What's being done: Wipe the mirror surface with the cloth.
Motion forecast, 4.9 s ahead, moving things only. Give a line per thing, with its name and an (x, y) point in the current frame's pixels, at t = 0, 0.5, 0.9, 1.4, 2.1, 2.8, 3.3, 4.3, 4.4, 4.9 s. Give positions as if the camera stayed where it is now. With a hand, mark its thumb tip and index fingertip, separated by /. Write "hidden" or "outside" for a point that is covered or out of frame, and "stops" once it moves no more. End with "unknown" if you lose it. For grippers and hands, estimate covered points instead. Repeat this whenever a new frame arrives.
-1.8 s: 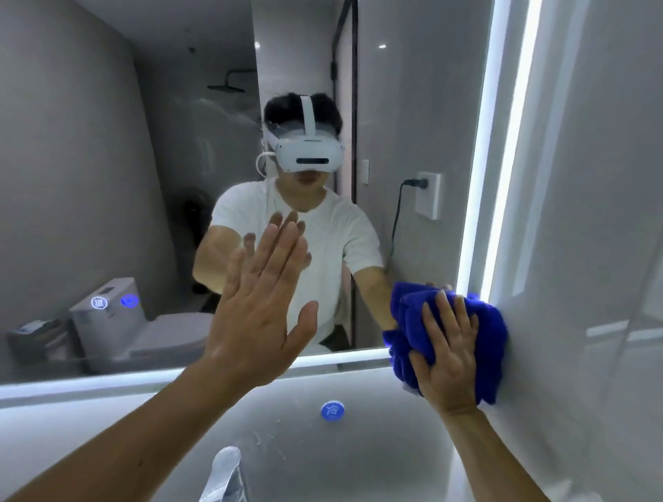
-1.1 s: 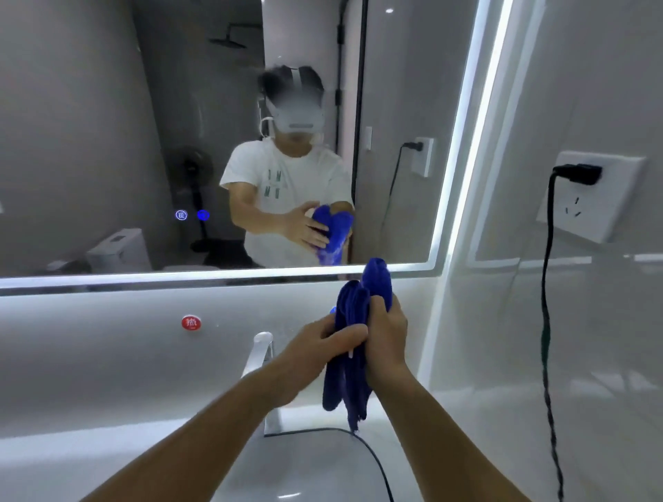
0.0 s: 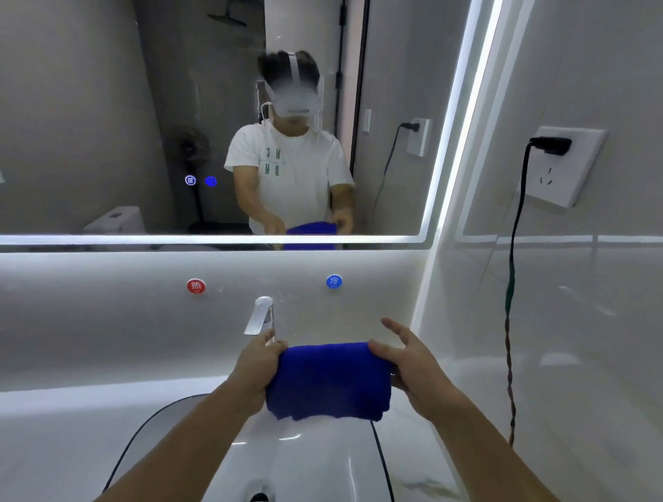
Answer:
blue cleaning cloth: (329, 381) (331, 390) (344, 346) (354, 316) (365, 241) (439, 200) (440, 134) (412, 91) (385, 135) (457, 56)
left hand: (284, 344)/(290, 333) (308, 404)/(312, 360) (315, 338)/(321, 329) (330, 335)/(323, 307) (364, 230)/(373, 227) (442, 197)/(441, 205) (390, 138)/(386, 104) (346, 87)/(343, 44) (344, 87)/(341, 43) (365, 52)/(363, 4)
right hand: (366, 344)/(374, 321) (360, 390)/(360, 349) (380, 345)/(384, 333) (377, 275)/(383, 269) (351, 261)/(363, 224) (404, 228)/(434, 204) (418, 134)/(442, 107) (391, 97)/(406, 65) (361, 151)/(369, 121) (431, 43)/(471, 10)

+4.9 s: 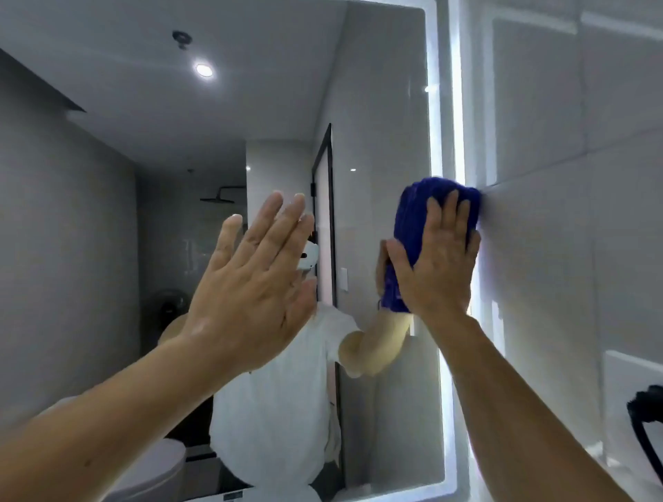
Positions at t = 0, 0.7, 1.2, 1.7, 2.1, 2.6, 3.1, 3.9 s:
blue cleaning cloth: (433, 244) (425, 243) (429, 58) (338, 32) (384, 37) (324, 126) (410, 67) (319, 285)
left hand: (310, 271)/(303, 214) (320, 197)/(314, 134) (323, 116)/(313, 85) (269, 70)/outside (267, 57)/outside (303, 87)/(285, 7) (264, 122)/(252, 44) (254, 198)/(244, 136)
right hand: (398, 234)/(435, 200) (396, 230)/(429, 197) (393, 53)/outside (318, 12)/outside (366, 34)/outside (282, 154)/(266, 101) (402, 72)/(407, 17) (321, 322)/(284, 285)

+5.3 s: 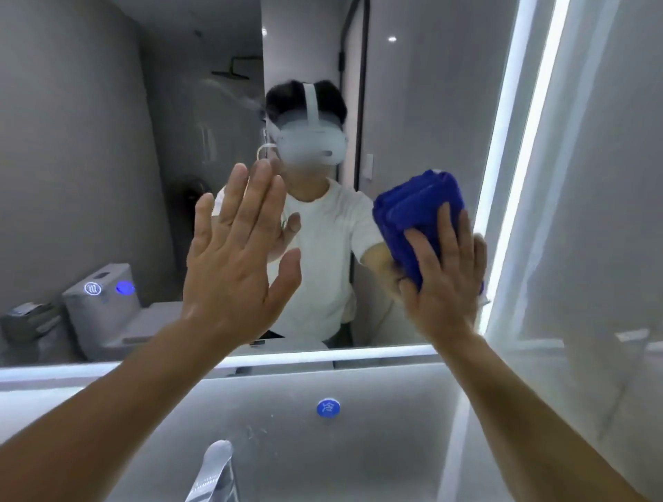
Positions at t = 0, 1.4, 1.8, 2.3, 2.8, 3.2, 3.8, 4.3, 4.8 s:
blue cleaning cloth: (427, 236) (281, 321) (304, 251) (275, 149) (235, 14) (268, 185) outside outside outside
left hand: (292, 239)/(272, 175) (214, 272)/(194, 208) (178, 258)/(152, 190) (104, 135)/(55, 34) (35, 19)/outside outside outside outside outside
right hand: (401, 251)/(416, 220) (272, 358)/(248, 320) (290, 277)/(278, 231) (284, 188)/(225, 146) (201, 57)/outside (250, 223)/(224, 188) outside outside outside

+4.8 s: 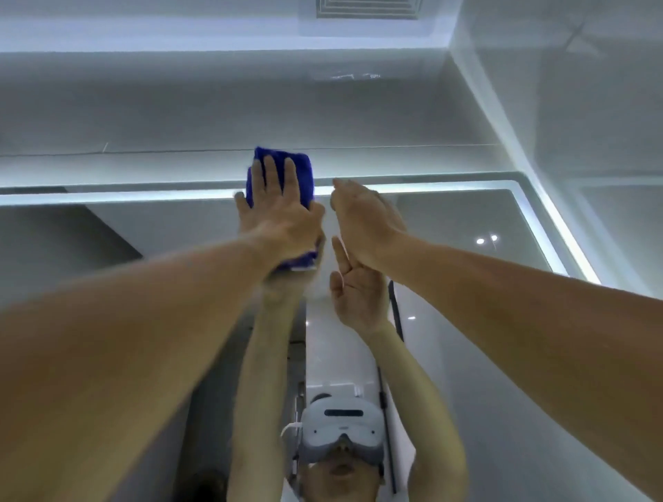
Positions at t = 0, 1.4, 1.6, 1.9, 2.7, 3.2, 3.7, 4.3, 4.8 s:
blue cleaning cloth: (283, 207) (278, 285) (282, 222) (338, 400) outside outside outside outside outside
left hand: (314, 204)/(284, 159) (308, 299)/(306, 224) (323, 225)/(309, 172) (386, 485)/(415, 384) outside outside unknown
right hand: (337, 195)/(327, 195) (409, 271)/(399, 230) (455, 269)/(440, 230) (486, 265)/(477, 227) outside/(471, 439) outside outside outside outside

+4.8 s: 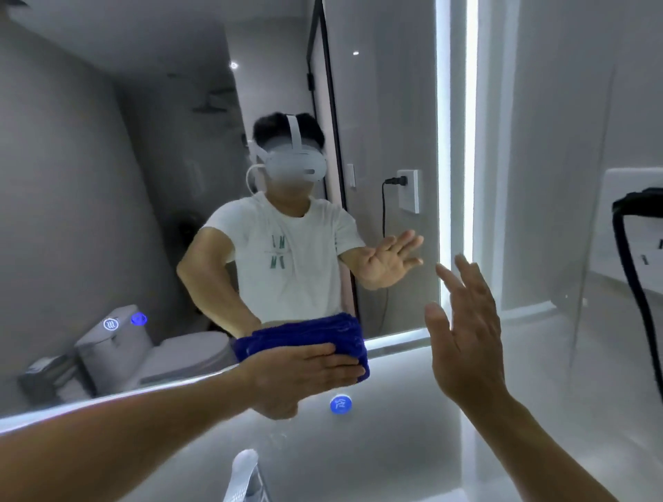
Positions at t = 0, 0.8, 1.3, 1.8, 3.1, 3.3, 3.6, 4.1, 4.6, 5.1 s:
blue cleaning cloth: (306, 350) (110, 129) outside outside (160, 86) outside outside (25, 38) (59, 185) outside
left hand: (297, 388)/(351, 363) (133, 189)/(130, 105) outside outside (160, 154)/(193, 89) outside outside (47, 109)/(54, 7) (112, 234)/(95, 154) (64, 233)/(14, 155)
right hand: (431, 301)/(435, 265) (177, 170)/(207, 125) (60, 39)/outside outside outside outside outside (140, 37)/outside (51, 72)/(73, 10) (116, 142)/(141, 87)

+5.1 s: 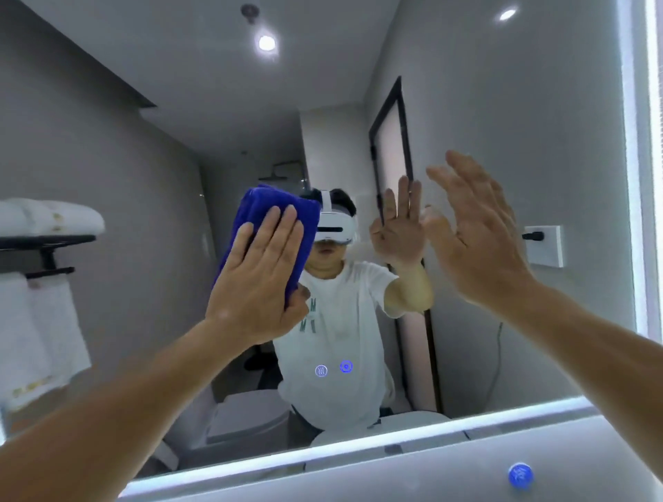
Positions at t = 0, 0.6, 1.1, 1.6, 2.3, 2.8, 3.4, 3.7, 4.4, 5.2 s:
blue cleaning cloth: (267, 250) (347, 279) (377, 281) (242, 335) (248, 330) (274, 425) (331, 424) (417, 392) (263, 434) (524, 377)
left hand: (300, 285)/(297, 220) (383, 295)/(369, 238) (402, 309)/(402, 249) (284, 350)/(256, 299) (291, 341)/(252, 293) (299, 460)/(285, 403) (353, 466)/(374, 412) (436, 435)/(473, 393) (269, 474)/(312, 442) (542, 421)/(588, 391)
right hand: (431, 209)/(429, 167) (476, 252)/(472, 213) (515, 261)/(510, 226) (415, 286)/(412, 246) (426, 301)/(421, 263) (418, 332)/(410, 293) (457, 342)/(450, 309) (513, 350)/(507, 313) (440, 334)/(436, 295) outside

